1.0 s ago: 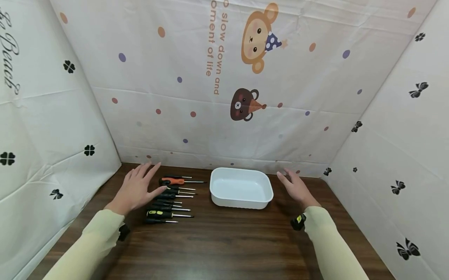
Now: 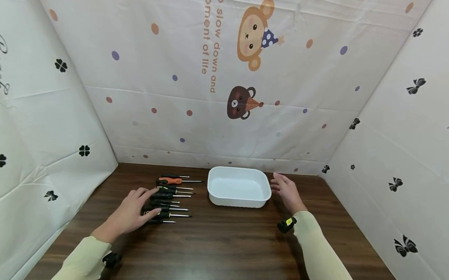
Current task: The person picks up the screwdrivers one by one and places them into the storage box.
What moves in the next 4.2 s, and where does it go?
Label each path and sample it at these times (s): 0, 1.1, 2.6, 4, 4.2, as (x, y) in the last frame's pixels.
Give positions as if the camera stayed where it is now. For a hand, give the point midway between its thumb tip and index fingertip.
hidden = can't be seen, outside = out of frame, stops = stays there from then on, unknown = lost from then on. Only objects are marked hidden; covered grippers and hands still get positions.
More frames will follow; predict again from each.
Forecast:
left hand: (158, 201) (149, 220) (146, 225) stops
right hand: (277, 175) (270, 183) stops

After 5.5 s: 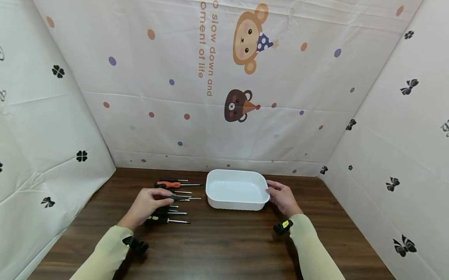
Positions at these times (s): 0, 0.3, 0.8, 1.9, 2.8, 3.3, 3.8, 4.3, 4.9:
small black screwdriver: (181, 198) (186, 192) (196, 185) (213, 179) (226, 180) (229, 182) (232, 184) stops
left hand: (173, 200) (181, 194) (192, 187) (208, 180) (223, 181) (228, 182) (229, 185) stops

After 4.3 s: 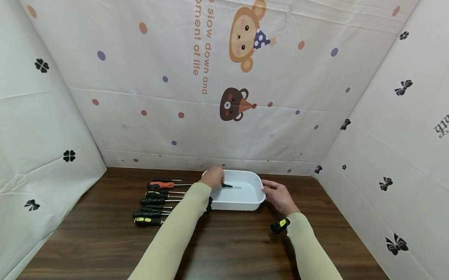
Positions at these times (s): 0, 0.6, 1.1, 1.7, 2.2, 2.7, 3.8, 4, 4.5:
left hand: (222, 187) (221, 187) (222, 185) (219, 185) (212, 189) (204, 195) (161, 215) (154, 219) (146, 222)

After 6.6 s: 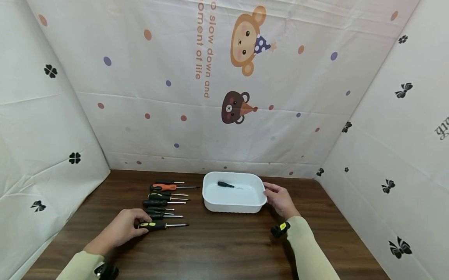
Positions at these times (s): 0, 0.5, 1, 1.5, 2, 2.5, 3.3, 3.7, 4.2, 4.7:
black and yellow screwdriver: (159, 226) (161, 225) (161, 223) (161, 220) (167, 214) (174, 206) (185, 198) (193, 192) (201, 188) (213, 184)
left hand: (149, 231) (150, 229) (153, 225) (152, 222) (159, 216) (166, 208) (176, 200) (185, 195) (194, 190) (207, 185)

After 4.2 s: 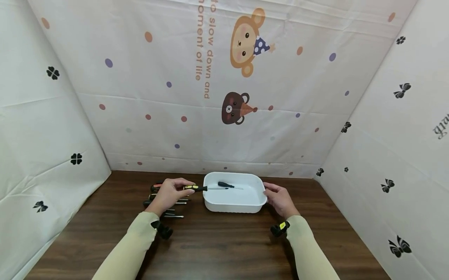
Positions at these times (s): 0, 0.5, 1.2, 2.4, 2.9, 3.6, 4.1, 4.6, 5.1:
black and yellow screwdriver: (201, 188) (213, 185) (226, 184) (229, 185) (227, 187) stops
left hand: (195, 190) (207, 185) (222, 184) (226, 187) (221, 190) (219, 189) (218, 189) (220, 189) (216, 189)

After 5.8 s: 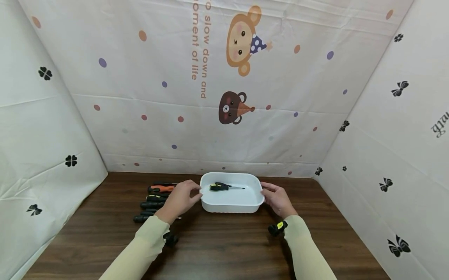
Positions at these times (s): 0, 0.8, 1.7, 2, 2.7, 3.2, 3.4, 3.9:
large black screwdriver: (145, 218) (145, 218) (145, 218) (145, 218) (154, 216) stops
left hand: (202, 194) (179, 204) (161, 213) (154, 215) (147, 220) (144, 222) stops

